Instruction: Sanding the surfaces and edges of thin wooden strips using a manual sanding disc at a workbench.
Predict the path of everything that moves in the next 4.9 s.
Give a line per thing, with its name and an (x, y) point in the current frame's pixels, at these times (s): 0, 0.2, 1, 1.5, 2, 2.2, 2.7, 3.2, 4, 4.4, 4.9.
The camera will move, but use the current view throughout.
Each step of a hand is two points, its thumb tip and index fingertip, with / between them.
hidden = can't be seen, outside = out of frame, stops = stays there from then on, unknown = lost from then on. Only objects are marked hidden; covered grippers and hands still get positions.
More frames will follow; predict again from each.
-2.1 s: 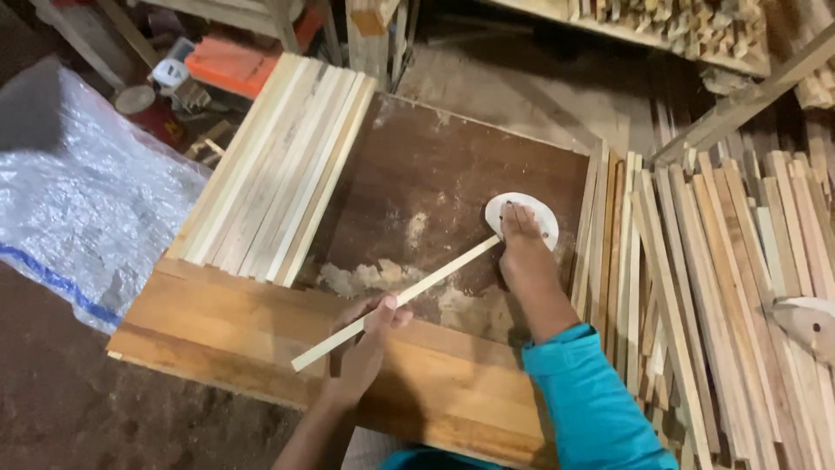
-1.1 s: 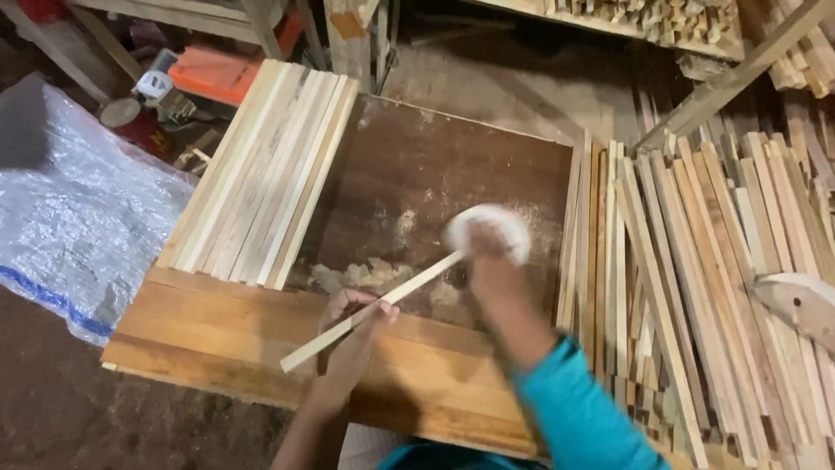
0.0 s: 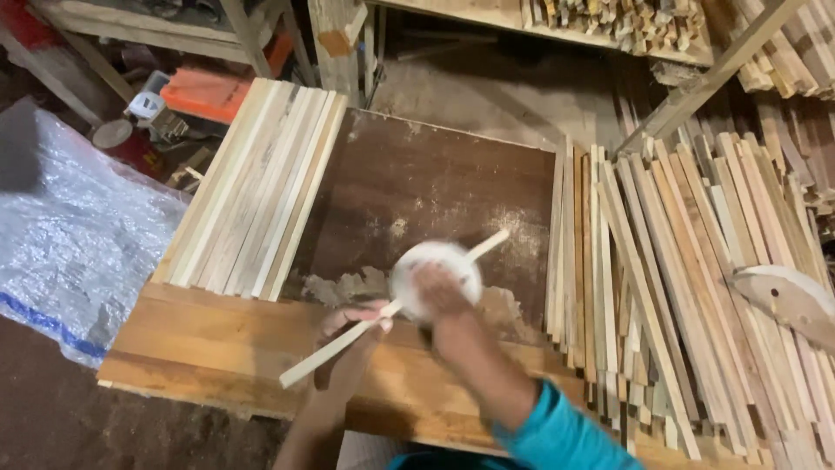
white perforated sanding disc: (436, 279) (504, 233) (467, 245) (475, 255) (414, 298) (490, 242) (444, 253) (415, 287) (468, 253) (456, 315) (474, 255)
pale thin wooden strip: (395, 307) (401, 301) (394, 298) (387, 310) (392, 304) (393, 301) (391, 300) (390, 307) (365, 294) (425, 215) (420, 324)
left hand: (378, 325)/(377, 313) (382, 320)/(380, 312) (380, 322)/(383, 316) (382, 317)/(377, 317) (381, 316)/(372, 314) (380, 312)/(371, 313) (379, 315)/(370, 313) (380, 322)/(375, 321) (369, 299)/(370, 286) (429, 305)/(415, 284) (407, 341)/(414, 326)
right hand: (438, 262)/(441, 258) (496, 245)/(475, 226) (463, 247)/(439, 257) (454, 290)/(447, 246) (421, 315)/(417, 268) (489, 254)/(478, 228) (450, 241)/(443, 236) (442, 286)/(427, 247) (469, 255)/(462, 241) (447, 326)/(439, 322) (490, 279)/(458, 236)

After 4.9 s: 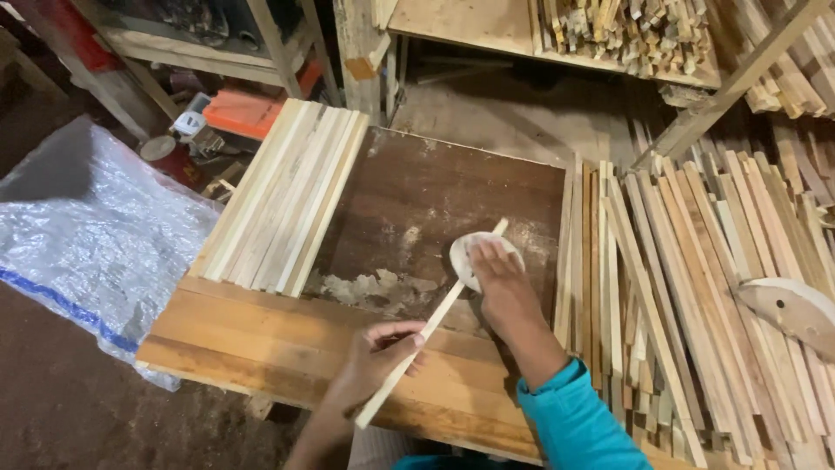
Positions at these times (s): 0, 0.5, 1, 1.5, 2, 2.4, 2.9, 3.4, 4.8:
white perforated sanding disc: (487, 261) (473, 254) (433, 276) (434, 262) (450, 251) (432, 263) (454, 244) (480, 251) (469, 264)
pale thin wooden strip: (433, 322) (402, 288) (400, 290) (403, 282) (404, 283) (405, 281) (411, 280) (413, 287) (413, 291)
left hand: (420, 338)/(427, 326) (368, 311)/(390, 306) (367, 308)/(391, 318) (365, 306)/(385, 302) (369, 304)/(396, 314) (371, 304)/(393, 306) (378, 308)/(393, 302) (379, 306)/(388, 299) (384, 314)/(377, 312)
right hand: (501, 285)/(471, 243) (486, 281)/(460, 240) (450, 308)/(419, 261) (434, 252)/(418, 260) (449, 255)/(440, 252) (433, 281)/(422, 246) (457, 263)/(441, 235) (473, 257)/(472, 258) (476, 262)/(475, 266)

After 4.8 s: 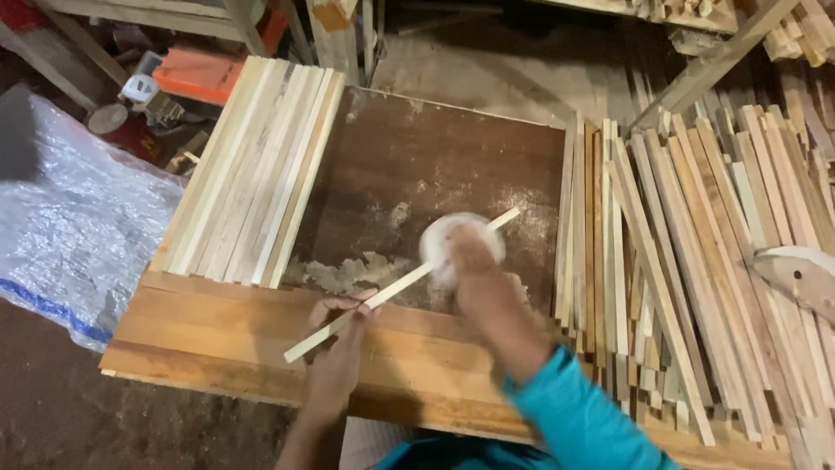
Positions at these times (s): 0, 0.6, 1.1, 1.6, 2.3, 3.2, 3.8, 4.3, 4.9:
white perforated sanding disc: (462, 248) (513, 218) (510, 220) (501, 222) (447, 239) (484, 226) (501, 224) (520, 190) (285, 126)
pale thin wooden strip: (402, 283) (405, 280) (407, 280) (402, 278) (406, 276) (409, 278) (418, 284) (405, 278) (247, 180)
left hand: (370, 311)/(363, 309) (363, 309)/(360, 311) (363, 306)/(362, 301) (364, 307)/(360, 305) (363, 312)/(363, 313) (370, 312)/(364, 309) (380, 319)/(376, 315) (369, 312)/(367, 312) (212, 263)/(201, 260)
right hand: (469, 246)/(468, 249) (506, 230)/(491, 213) (506, 246)/(497, 204) (499, 243)/(481, 220) (443, 240)/(438, 232) (490, 252)/(474, 212) (496, 227)/(480, 211) (519, 200)/(525, 178) (261, 119)/(281, 123)

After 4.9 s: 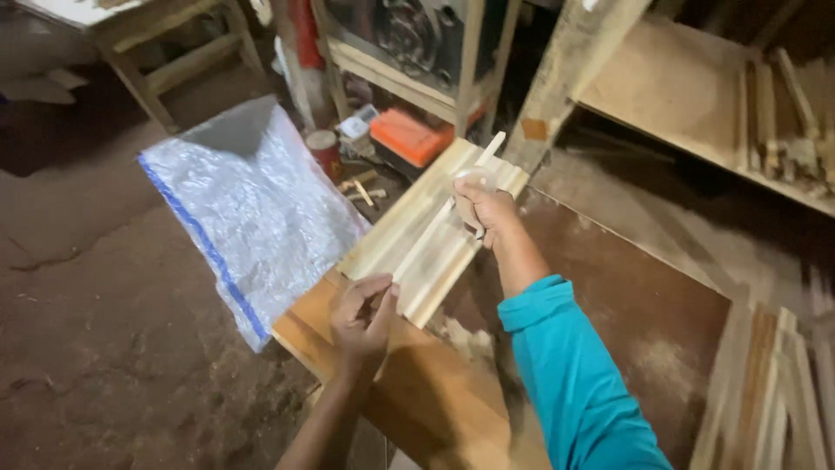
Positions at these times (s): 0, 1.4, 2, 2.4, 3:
white perforated sanding disc: (472, 198) (439, 322) outside outside outside
pale thin wooden strip: (432, 230) (407, 189) (406, 200) stops
tan thin wooden strip: (716, 385) (716, 385) (716, 385) (734, 389) (689, 375)
left hand: (397, 287)/(390, 281) (352, 258)/(357, 241) outside/(688, 453) outside/(705, 435) (645, 445)/(640, 389)
right hand: (459, 188)/(468, 194) (453, 316)/(454, 304) outside outside outside

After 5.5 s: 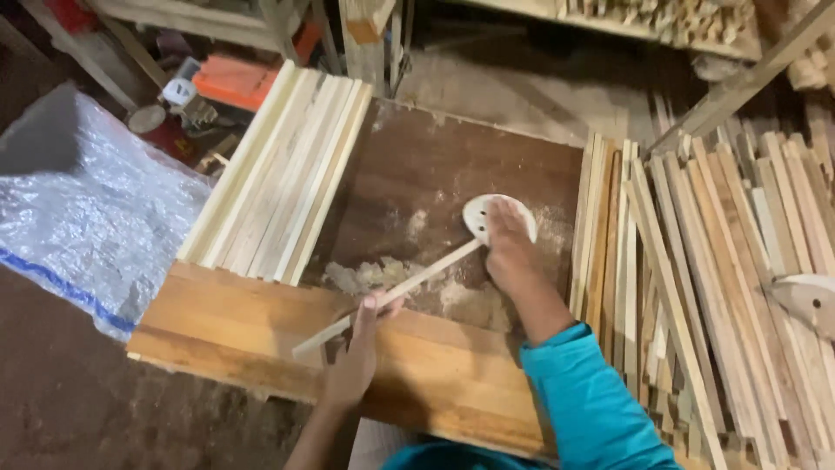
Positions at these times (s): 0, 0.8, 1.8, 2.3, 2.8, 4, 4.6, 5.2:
white perforated sanding disc: (500, 222) (466, 243) (528, 230) (502, 218) (426, 294) (499, 231) (427, 288) (506, 230)
tan thin wooden strip: (407, 286) (415, 280) (397, 293) (405, 291) (411, 291) (416, 287) (417, 293) (420, 298)
left hand: (374, 301)/(395, 295) (379, 314)/(393, 296) (377, 294)/(389, 303) (375, 296)/(380, 304) (378, 299)/(391, 303) (388, 302)/(390, 298) (392, 305)/(397, 306) (400, 324)/(403, 312)
right hand: (501, 247)/(485, 204) (475, 268)/(461, 229) (508, 270)/(487, 233) (513, 259)/(512, 246) (453, 328)/(417, 264) (494, 265)/(486, 223) (438, 284)/(419, 267) (504, 227)/(480, 241)

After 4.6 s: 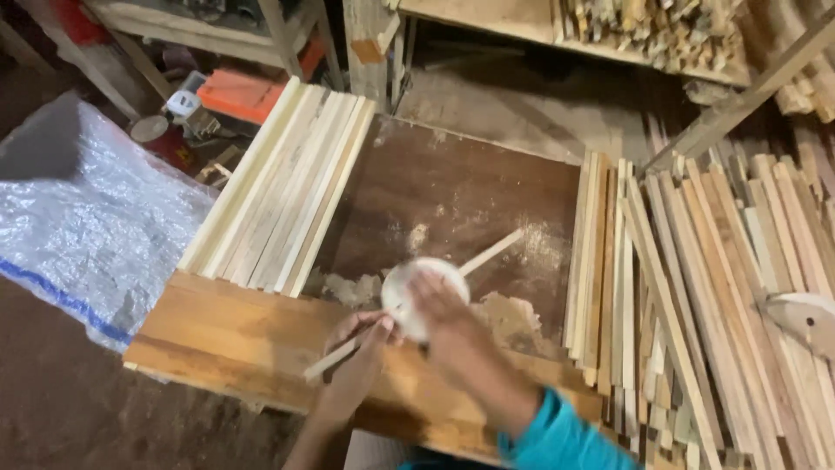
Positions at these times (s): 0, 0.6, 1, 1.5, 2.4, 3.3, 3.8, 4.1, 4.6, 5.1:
white perforated sanding disc: (425, 299) (504, 243) (475, 254) (498, 247) (450, 299) (487, 252) (473, 250) (422, 297) (446, 285) (458, 265)
tan thin wooden strip: (416, 303) (419, 307) (421, 303) (422, 301) (331, 299) (416, 301) (408, 296) (403, 301) stops
left hand: (391, 314)/(395, 316) (398, 333)/(402, 322) (393, 328)/(400, 319) (397, 330)/(396, 323) (425, 307)/(410, 288) (389, 336)/(408, 312) (375, 317)/(390, 324) (365, 314)/(381, 324) (366, 317)/(380, 341) (370, 324)/(385, 350)
right hand: (436, 295)/(417, 278) (502, 240)/(478, 254) (472, 273)/(461, 242) (499, 286)/(483, 232) (465, 310)/(463, 289) (507, 280)/(468, 238) (462, 261)/(453, 240) (426, 319)/(418, 279) (453, 311)/(437, 269) (452, 265)/(449, 258)

